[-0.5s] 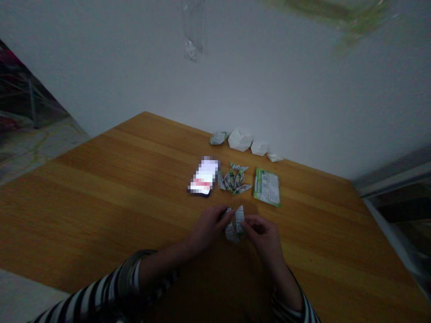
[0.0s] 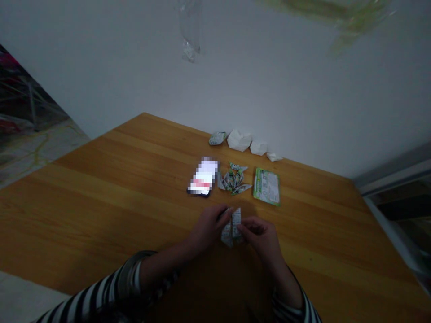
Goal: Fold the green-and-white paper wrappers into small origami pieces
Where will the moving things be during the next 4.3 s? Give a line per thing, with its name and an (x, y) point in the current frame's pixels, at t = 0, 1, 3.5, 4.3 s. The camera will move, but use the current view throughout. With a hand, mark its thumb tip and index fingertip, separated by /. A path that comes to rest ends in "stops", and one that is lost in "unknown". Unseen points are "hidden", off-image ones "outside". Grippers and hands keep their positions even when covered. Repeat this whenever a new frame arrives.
left hand: (232, 210)/(229, 222) (223, 196)/(223, 208) (227, 203)/(231, 212) unknown
right hand: (237, 227)/(238, 227) (248, 202)/(241, 199) (240, 223)/(240, 238) (232, 227)/(234, 234)

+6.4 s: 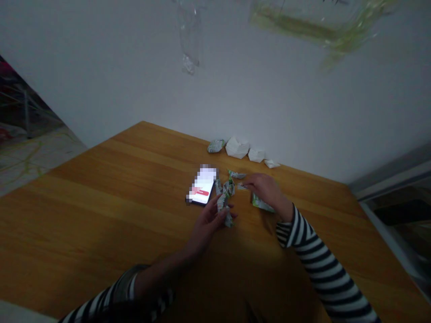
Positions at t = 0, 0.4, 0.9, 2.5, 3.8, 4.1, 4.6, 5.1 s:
nested stack of folded paper boats: (224, 210) (229, 214) (231, 215) (221, 209) (225, 211) (229, 215) stops
small folded paper boat: (238, 190) (245, 213) (242, 215) hidden hidden hidden hidden hidden
small folded paper boat: hidden hidden hidden hidden (244, 185) (242, 213) hidden hidden
left hand: (226, 210)/(223, 196) (233, 218)/(231, 200) (235, 223)/(233, 203) (225, 209)/(221, 200) (229, 214)/(225, 201) (234, 222)/(229, 202) (237, 228)/(233, 206) (236, 223)/(232, 209)

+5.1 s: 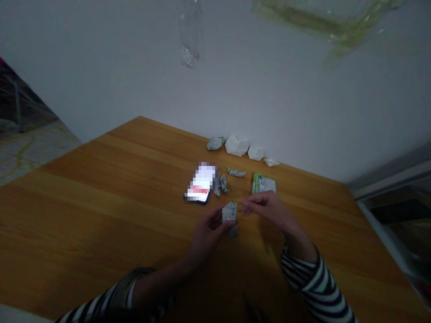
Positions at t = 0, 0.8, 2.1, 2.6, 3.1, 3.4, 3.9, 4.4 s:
nested stack of folded paper boats: (230, 215) (221, 206) (231, 216) (231, 218) (231, 217) (225, 211) stops
small folded paper boat: (224, 183) (236, 175) hidden hidden hidden hidden hidden hidden
small folded paper boat: (217, 186) (217, 186) (217, 186) (217, 186) (216, 187) (224, 180) (237, 213) (239, 212)
left hand: (235, 222)/(231, 207) (227, 211)/(223, 199) (235, 226)/(233, 207) (235, 227)/(231, 211) (234, 226)/(230, 210) (230, 216)/(227, 206) stops
right hand: (241, 205)/(237, 208) (237, 179)/(235, 181) (234, 224)/(234, 225) (228, 182)/(225, 182) (218, 185)/(216, 185) (229, 181)/(228, 184) (237, 216)/(236, 220) (243, 214)/(241, 219)

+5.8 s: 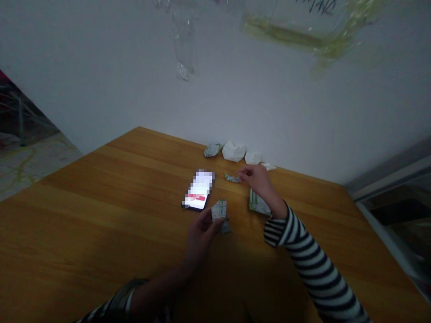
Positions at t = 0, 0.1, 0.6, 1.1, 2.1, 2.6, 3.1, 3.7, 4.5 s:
nested stack of folded paper boats: (220, 214) (221, 214) (220, 212) (223, 217) (225, 218) (227, 220) (228, 222) (227, 219) (229, 201)
small folded paper boat: (233, 179) (233, 179) (231, 179) (244, 212) (237, 219) hidden hidden hidden hidden
right hand: (240, 176)/(237, 176) (237, 173)/(235, 172) (233, 181)/(232, 179) (239, 213)/(243, 211) (236, 224)/(236, 222) (235, 224)/(233, 222) (234, 226)/(231, 226) (225, 224)/(221, 219) (231, 200)/(227, 199)

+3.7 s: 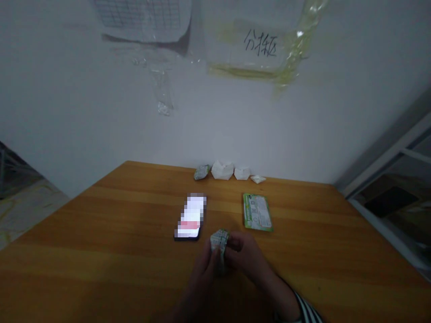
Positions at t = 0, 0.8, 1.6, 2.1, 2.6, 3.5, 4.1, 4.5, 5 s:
nested stack of folded paper boats: (219, 246) (222, 224) (220, 216) stops
green-and-white paper wrapper: (257, 213) (257, 213) (258, 212) (258, 213) (228, 264) (235, 258) (234, 259) (233, 259) (240, 283)
right hand: (219, 252)/(215, 247) (225, 222)/(221, 222) (253, 229)/(247, 218) (261, 225)/(249, 215) (228, 291)/(216, 288) (246, 259)/(252, 275) (246, 261)/(252, 279) (244, 263)/(251, 274) (246, 269)/(244, 271)

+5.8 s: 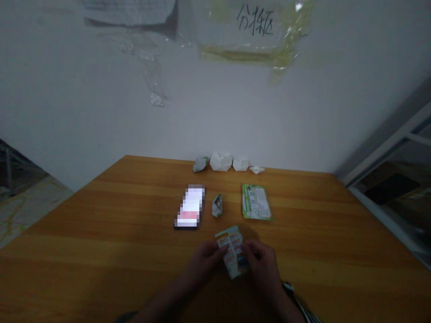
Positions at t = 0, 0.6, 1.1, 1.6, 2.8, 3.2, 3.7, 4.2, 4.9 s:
green-and-white paper wrapper: (232, 251) (238, 241) (229, 251) (235, 237) (231, 247) (232, 248) (232, 247) (236, 268) (231, 253)
left hand: (231, 246)/(236, 252) (236, 255)/(236, 264) (224, 240)/(231, 246) (230, 259)/(231, 245) (228, 243)/(231, 242) (227, 243)/(234, 242) (226, 245)/(232, 239) (234, 256)/(243, 256) (231, 246)/(230, 257)
right hand: (241, 244)/(240, 256) (247, 239)/(244, 248) (246, 248)/(240, 228) (242, 243)/(240, 248) (236, 248)/(238, 256) (236, 247)/(240, 258) (240, 243)/(241, 247) (238, 257)/(236, 270) (238, 248)/(236, 261)

